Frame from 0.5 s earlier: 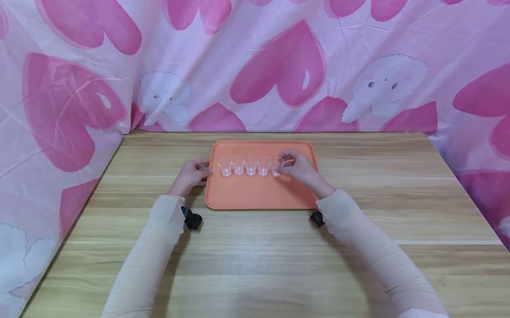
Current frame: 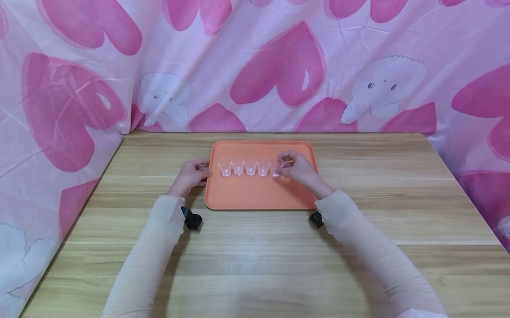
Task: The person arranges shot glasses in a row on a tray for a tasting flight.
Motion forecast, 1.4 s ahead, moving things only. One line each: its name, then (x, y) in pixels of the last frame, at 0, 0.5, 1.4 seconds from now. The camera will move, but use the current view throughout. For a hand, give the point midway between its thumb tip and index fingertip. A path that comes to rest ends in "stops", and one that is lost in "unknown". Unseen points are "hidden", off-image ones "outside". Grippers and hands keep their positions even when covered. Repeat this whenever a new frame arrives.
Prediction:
right hand: (277, 164) (277, 163) (286, 155)

